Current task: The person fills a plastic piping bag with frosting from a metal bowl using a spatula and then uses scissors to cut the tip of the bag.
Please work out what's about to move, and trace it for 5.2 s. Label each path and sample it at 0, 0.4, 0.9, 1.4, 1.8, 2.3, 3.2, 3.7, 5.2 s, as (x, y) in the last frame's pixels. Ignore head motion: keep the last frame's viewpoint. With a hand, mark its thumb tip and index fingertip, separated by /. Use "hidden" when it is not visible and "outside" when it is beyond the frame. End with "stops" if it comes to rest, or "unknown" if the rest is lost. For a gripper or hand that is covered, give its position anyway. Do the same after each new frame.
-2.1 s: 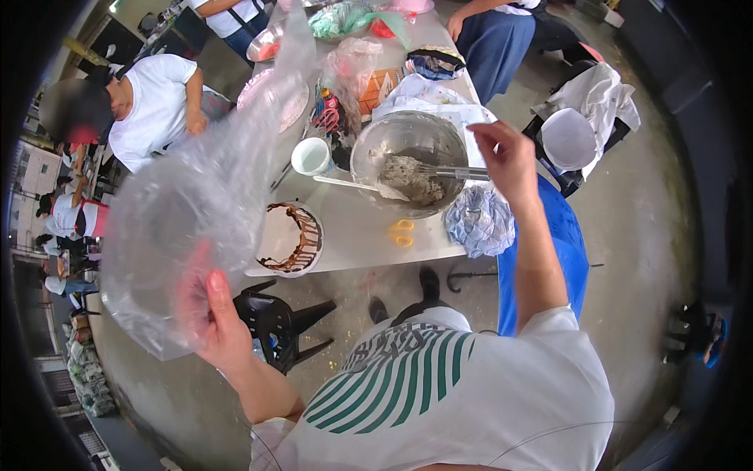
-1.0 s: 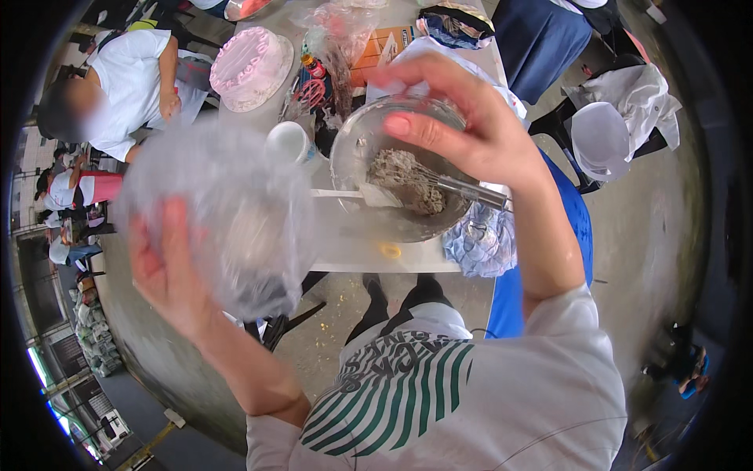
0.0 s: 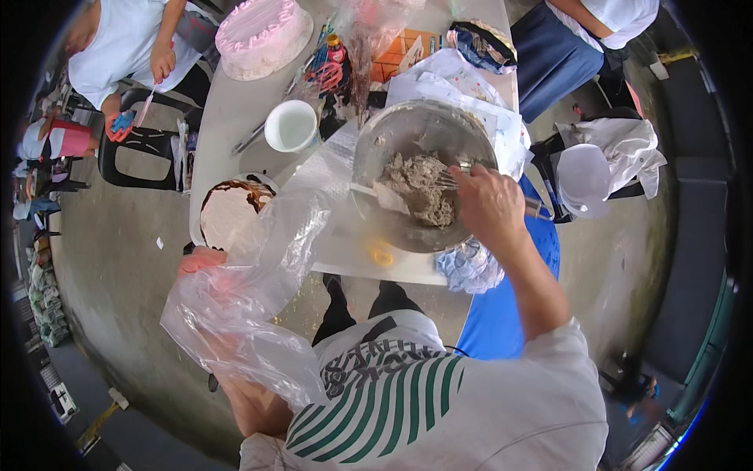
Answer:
clear plastic piping bag: (247, 300) (243, 301) (327, 206) (358, 194) (303, 239) (324, 261) (342, 214) (353, 216) (363, 238)
metal whisk: (465, 187) (465, 177) (467, 193) (458, 194) (458, 202) (470, 193) (470, 190) (456, 205) (458, 194)
white spatula: (367, 191) (367, 191) (367, 191) (351, 143) (349, 144) (349, 144) (348, 128) (358, 151) (376, 155)
large metal bowl of frosting: (424, 175) (424, 175) (424, 175) (424, 175) (424, 175) (424, 175) (432, 173) (434, 179) (451, 188)
left hand: (222, 275)/(225, 260) (232, 266)/(229, 245) (314, 168)/(325, 156) (355, 140)/(344, 126) (310, 197)/(280, 150) (317, 217)/(326, 207) (368, 132)/(341, 137) (364, 150)/(350, 156) (379, 155)/(366, 159)
right hand: (473, 193)/(459, 168) (472, 191)/(457, 168) (474, 200)/(459, 179) (462, 205)/(451, 180) (459, 198)/(458, 191) (469, 193)/(469, 190) (473, 192)/(473, 187) (460, 214)/(458, 208) (456, 209)/(456, 199)

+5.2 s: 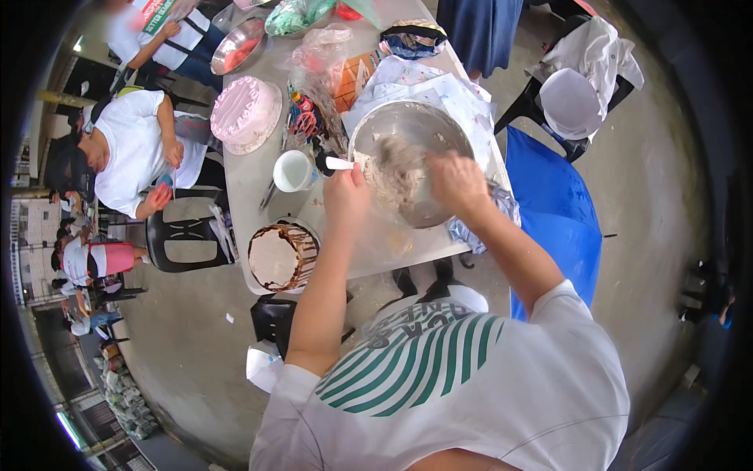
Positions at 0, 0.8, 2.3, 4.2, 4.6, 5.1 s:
clear plastic piping bag: (374, 235) (368, 232) (377, 236) (386, 244) stops
metal whisk: (435, 170) (441, 185) (430, 184) (415, 212) (438, 190) (429, 206)
white spatula: (355, 167) (381, 103) (331, 176) (354, 193) stops
left hand: (358, 167)/(353, 174) (348, 179)/(342, 186) (369, 179)/(353, 168) (364, 193)/(358, 189) (365, 195)/(359, 190) (357, 193)/(351, 188)
right hand: (440, 182)/(438, 175) (450, 200)/(451, 199) (338, 191)/(331, 187) (426, 213)/(426, 204) (428, 207)/(428, 195) (429, 208)/(427, 197)

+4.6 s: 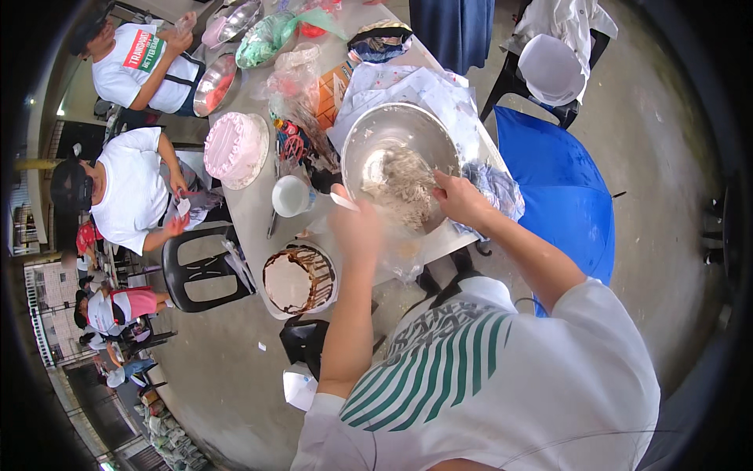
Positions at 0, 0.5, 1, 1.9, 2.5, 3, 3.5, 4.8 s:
clear plastic piping bag: (392, 250) (391, 252) (387, 249) (352, 242) (385, 242) (387, 243) (388, 246) (392, 247)
metal whisk: (432, 184) (427, 202) (416, 198) (426, 122) (433, 182) (431, 187) (417, 201) (445, 189)
white spatula: (352, 206) (350, 207) (347, 205) (311, 198) (351, 197) (345, 201) (337, 203) (352, 213)
large metal bowl of frosting: (400, 166) (398, 169) (397, 169) (371, 119) (398, 164) (395, 162) (394, 162) (400, 165)
left hand: (360, 204)/(353, 201) (352, 204)/(345, 200) (355, 199)/(347, 194) (295, 172)/(290, 175) (355, 196)/(343, 184) (353, 203)/(344, 195) (352, 204)/(342, 196) (360, 205)/(351, 196)
right hand: (426, 202)/(424, 191) (428, 203)/(424, 193) (417, 204)/(417, 198) (435, 139)/(416, 99) (430, 199)/(431, 201) (429, 194)/(429, 190) (425, 213)/(420, 206) (447, 200)/(444, 193)

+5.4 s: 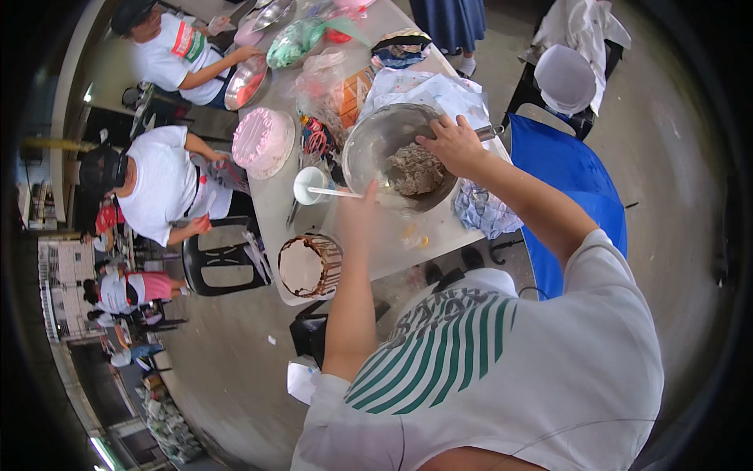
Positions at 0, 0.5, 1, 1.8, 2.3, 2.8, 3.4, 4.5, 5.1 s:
clear plastic piping bag: (394, 233) (379, 242) (380, 243) (372, 230) (354, 172) (319, 138) (366, 205) (365, 194) (360, 178)
metal whisk: (438, 151) (427, 145) (395, 126) (388, 143) stops
left hand: (373, 185)/(355, 201) (344, 191)/(330, 206) (322, 196)/(322, 206) (348, 238)/(325, 228) (322, 195)/(341, 185) (320, 169)/(354, 150) (332, 188)/(306, 170) (344, 250)/(288, 229) (313, 200)/(321, 183)
right hand: (435, 151)/(420, 144) (426, 144)/(422, 139) (394, 125)/(390, 123) (380, 194)/(354, 169) (375, 273)/(349, 277) (372, 212)/(345, 207) (400, 233)/(372, 222) (382, 156)/(359, 154) (370, 151)/(351, 157)

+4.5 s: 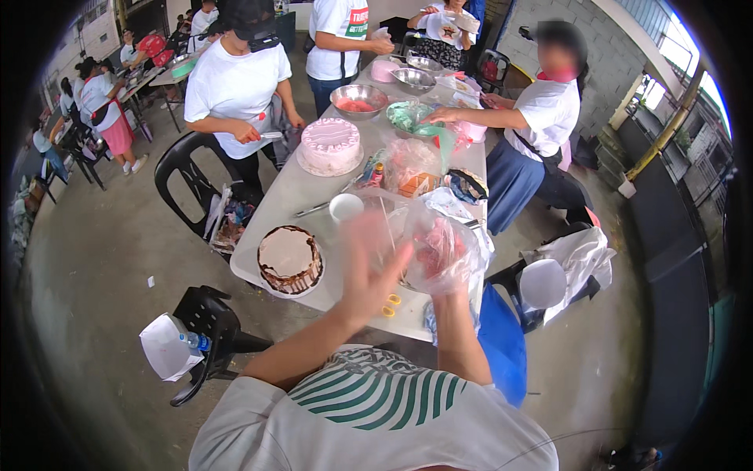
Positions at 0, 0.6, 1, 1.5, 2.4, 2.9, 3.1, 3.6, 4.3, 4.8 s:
clear plastic piping bag: (435, 245) (424, 236) (416, 244) (424, 251) (416, 267) (414, 273) (415, 275) (421, 271) (429, 295) (417, 270)
left hand: (416, 261)/(402, 218) (397, 219)/(402, 216) (394, 216)/(400, 212) (387, 220)/(399, 219) (390, 229)/(404, 238) (401, 237)/(412, 248) (399, 249)/(402, 248) (389, 250)/(396, 254) (366, 221)/(375, 227) (329, 227)/(339, 230)
right hand: (449, 236)/(431, 224) (439, 228)/(422, 220) (404, 233)/(404, 229) (400, 243)/(409, 239) (427, 243)/(411, 241) (435, 254)/(418, 248) (432, 250)/(422, 246) (388, 268)/(414, 246) (478, 326)/(478, 309) (463, 250)/(457, 243)

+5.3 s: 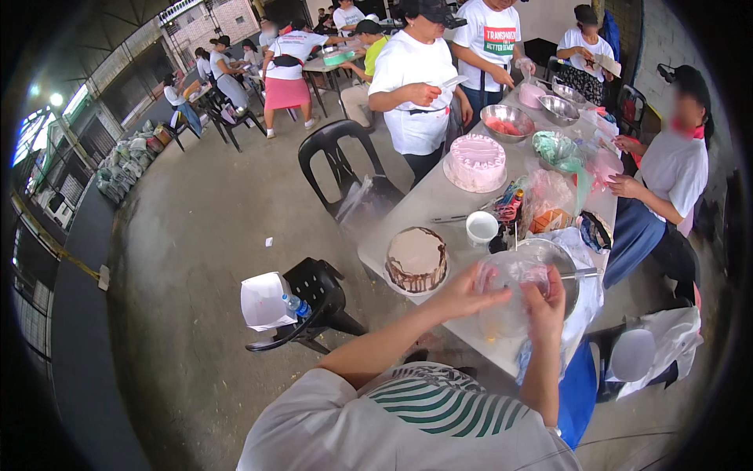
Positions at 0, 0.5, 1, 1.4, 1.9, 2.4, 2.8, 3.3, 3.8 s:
clear plastic piping bag: (515, 294) (480, 284) (481, 283) (487, 283) (495, 283) (490, 257) (492, 257) (508, 270) (512, 276)
white spatula: (516, 241) (516, 241) (516, 241) (516, 241) (516, 241) (516, 241) (524, 262) (542, 261) (573, 291)
left hand: (502, 290)/(500, 273) (458, 253)/(463, 252) (469, 272)/(459, 250) (467, 286)/(484, 279) (472, 271)/(482, 259) (494, 270)/(473, 252) (500, 295)/(475, 260) (504, 304)/(489, 273) (506, 309)/(498, 275)
right hand: (527, 282)/(538, 267) (506, 282)/(501, 278) (511, 277)/(513, 256) (493, 293)/(496, 274) (546, 280)/(544, 274) (570, 277)/(569, 273) (527, 273)/(518, 261) (536, 283)/(538, 282) (569, 304)/(561, 295)

